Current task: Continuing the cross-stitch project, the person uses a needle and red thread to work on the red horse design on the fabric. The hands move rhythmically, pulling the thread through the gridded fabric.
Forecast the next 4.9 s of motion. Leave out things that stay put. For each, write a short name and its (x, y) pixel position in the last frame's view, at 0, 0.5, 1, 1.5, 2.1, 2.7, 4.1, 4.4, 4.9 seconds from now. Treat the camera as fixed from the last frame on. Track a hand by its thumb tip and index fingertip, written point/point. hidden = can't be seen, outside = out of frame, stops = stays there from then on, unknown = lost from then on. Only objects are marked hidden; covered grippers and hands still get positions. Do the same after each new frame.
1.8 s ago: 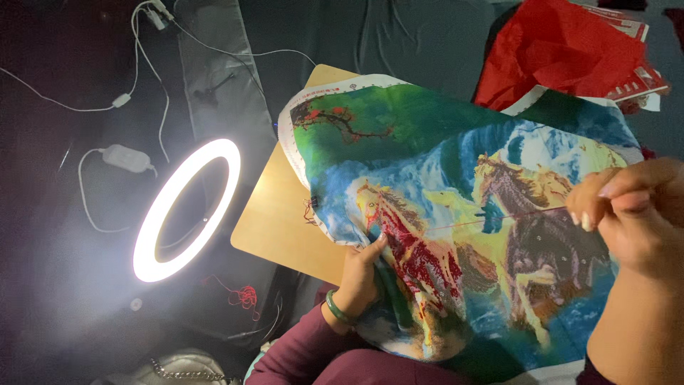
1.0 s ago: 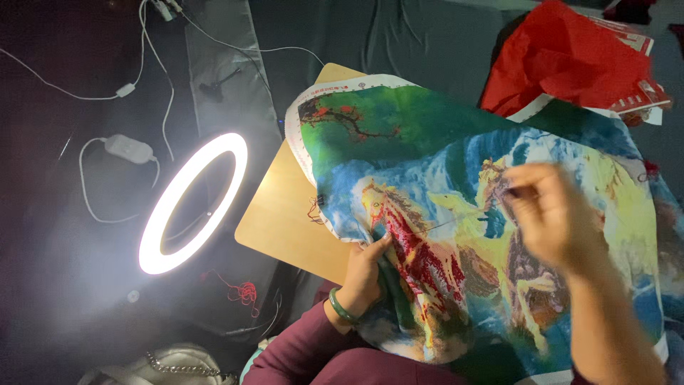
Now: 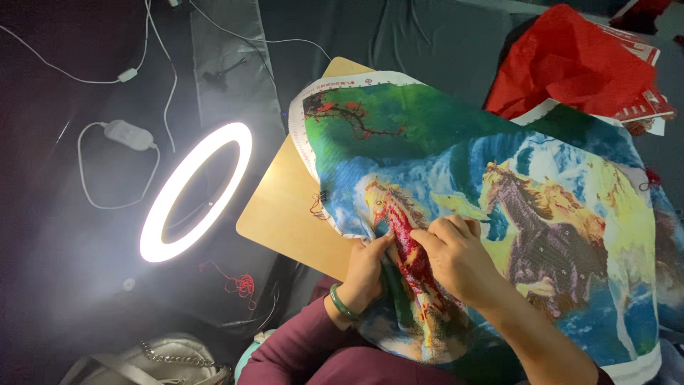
left hand: (399, 227)/(385, 234) (400, 221)/(387, 228) (401, 222)/(388, 226) (402, 235)/(391, 239) (414, 228)/(394, 226) (416, 225)/(392, 223) (413, 231)/(397, 242) (409, 227)/(395, 234) (408, 237)/(391, 251)
right hand: (435, 239)/(419, 242) (426, 239)/(420, 245) (420, 241)/(421, 250) (423, 240)/(422, 240) (423, 243)/(420, 245) (424, 244)/(421, 244) (410, 236)/(409, 238) (415, 235)/(422, 241) (402, 232)/(415, 246)

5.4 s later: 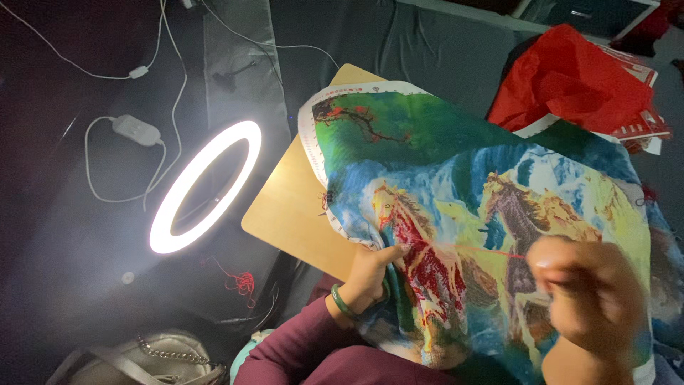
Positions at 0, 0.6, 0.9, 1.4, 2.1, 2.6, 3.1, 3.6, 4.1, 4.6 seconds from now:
needle with red thread: (529, 258) (554, 226) (453, 243) (422, 241) (417, 240) stops
left hand: (406, 246)/(395, 245) (404, 246)/(392, 263) (405, 243)/(396, 260) (413, 237)/(393, 252) (414, 234)/(397, 244) (418, 231)/(402, 242) (405, 233)/(394, 230) (403, 245)/(395, 238) (407, 239)/(397, 229) (408, 230)/(397, 229)
right hand: (557, 270)/(550, 265) (557, 222)/(554, 221) (467, 246)/(452, 243) (437, 245)/(426, 245) (425, 245)/(419, 247) (430, 245)/(421, 247) (429, 236)/(423, 241) (426, 237)/(420, 243) (429, 241)/(421, 247) (427, 243)/(420, 246)

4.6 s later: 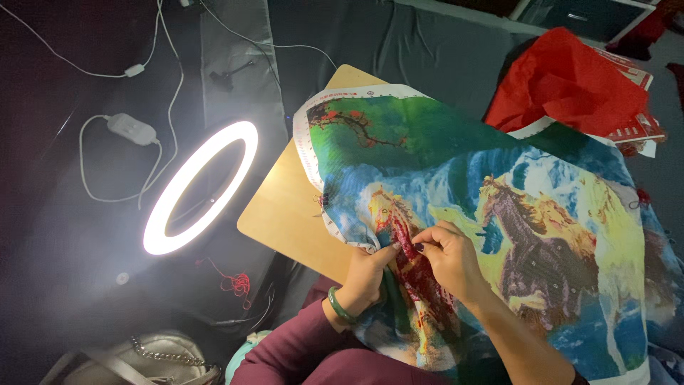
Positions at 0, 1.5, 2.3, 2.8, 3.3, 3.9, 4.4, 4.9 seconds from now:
needle with red thread: (411, 244) (411, 246) (400, 238) (492, 249) (546, 290) (389, 279) (418, 256) (408, 253)
left hand: (404, 233)/(393, 232) (405, 235)/(395, 233) (411, 238)/(399, 247) (397, 243)/(390, 224) (396, 242)/(387, 218) (401, 246)/(389, 243) (400, 245)/(385, 256) (420, 233)/(398, 251)
right hand: (423, 245)/(416, 248) (418, 246)/(416, 248) (412, 244)/(405, 248) (514, 252)/(502, 250) (546, 295)/(538, 291) (395, 292)/(380, 286) (422, 261)/(415, 257) (407, 265)/(404, 261)

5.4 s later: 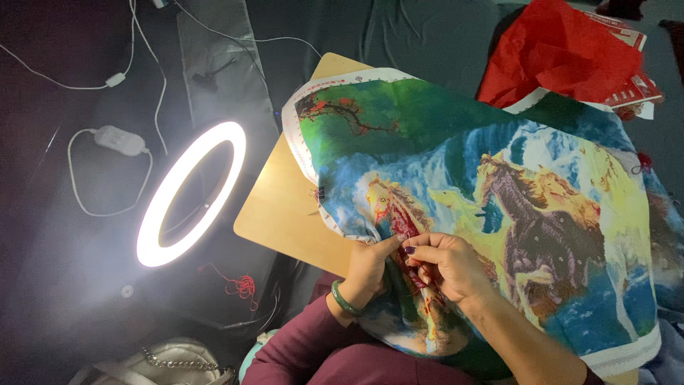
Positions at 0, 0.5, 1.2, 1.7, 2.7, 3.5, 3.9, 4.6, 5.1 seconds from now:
needle with red thread: (407, 242) (407, 242) (404, 243) (407, 240) (407, 238) (428, 235) (403, 229) (413, 219) (485, 195)
left hand: (418, 222)/(395, 239) (419, 228)/(400, 237) (415, 223)/(400, 224) (397, 228)/(394, 220) (397, 227)/(390, 212) (398, 230)/(389, 210) (403, 218)/(394, 217) (406, 219)/(393, 232) (404, 225)/(392, 237)
right hand: (407, 253)/(408, 251) (409, 252)/(410, 249) (405, 250)/(407, 249) (411, 249)/(404, 248) (414, 248)/(410, 239) (430, 242)/(435, 235) (413, 231)/(404, 217) (420, 223)/(414, 221) (493, 180)/(485, 185)

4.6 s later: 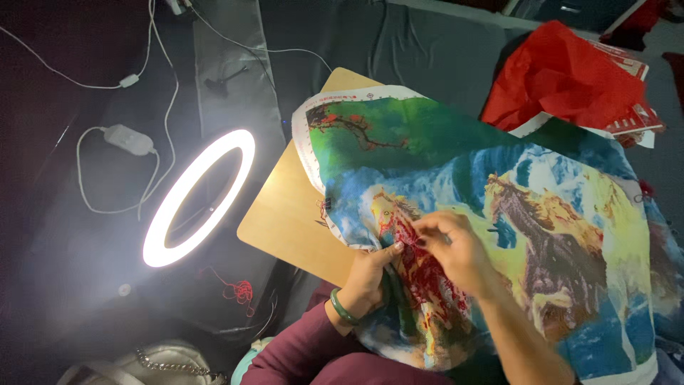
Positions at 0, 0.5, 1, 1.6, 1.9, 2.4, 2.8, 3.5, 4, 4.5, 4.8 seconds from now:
needle with red thread: (417, 232) (490, 213) (533, 228) (417, 241) (417, 241) (417, 242) (417, 242) (420, 243) (419, 244) (418, 245) (407, 229)
left hand: (410, 232)/(396, 244) (407, 238)/(395, 249) (399, 242)/(393, 219) (399, 244)/(388, 253) (398, 244)/(387, 261) (399, 245)/(391, 265) (400, 244)/(391, 261) (408, 228)/(393, 237) (406, 226)/(393, 224) (409, 232)/(398, 227) (413, 237)/(401, 240)
right hand: (424, 237)/(417, 235) (498, 198)/(490, 203) (542, 238)/(540, 218) (430, 254)/(420, 241) (432, 253)/(419, 240) (430, 252)/(419, 239) (433, 252)/(422, 245) (430, 243)/(423, 246) (434, 242)/(422, 247) (427, 246)/(420, 244) (426, 241)/(402, 223)

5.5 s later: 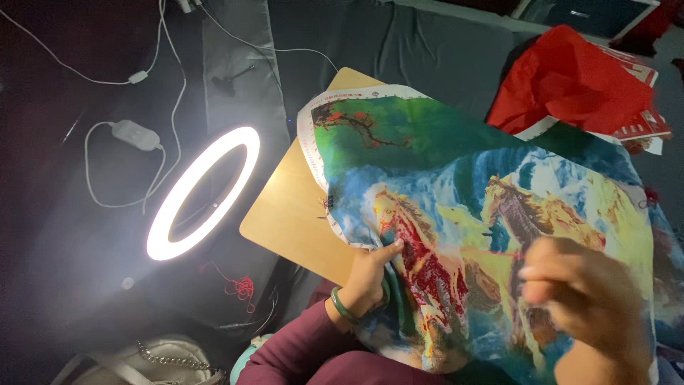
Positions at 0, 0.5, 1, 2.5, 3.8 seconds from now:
needle with red thread: (524, 272) (496, 235) (418, 241) (411, 239) (406, 226)
left hand: (401, 242)/(392, 222) (400, 242)/(395, 222) (410, 231)/(397, 242) (410, 233)/(400, 234) (420, 246)/(409, 247)
right hand: (529, 294)/(521, 274) (510, 243)/(502, 224) (447, 243)/(424, 248) (420, 234)/(431, 246) (424, 227)/(422, 242)

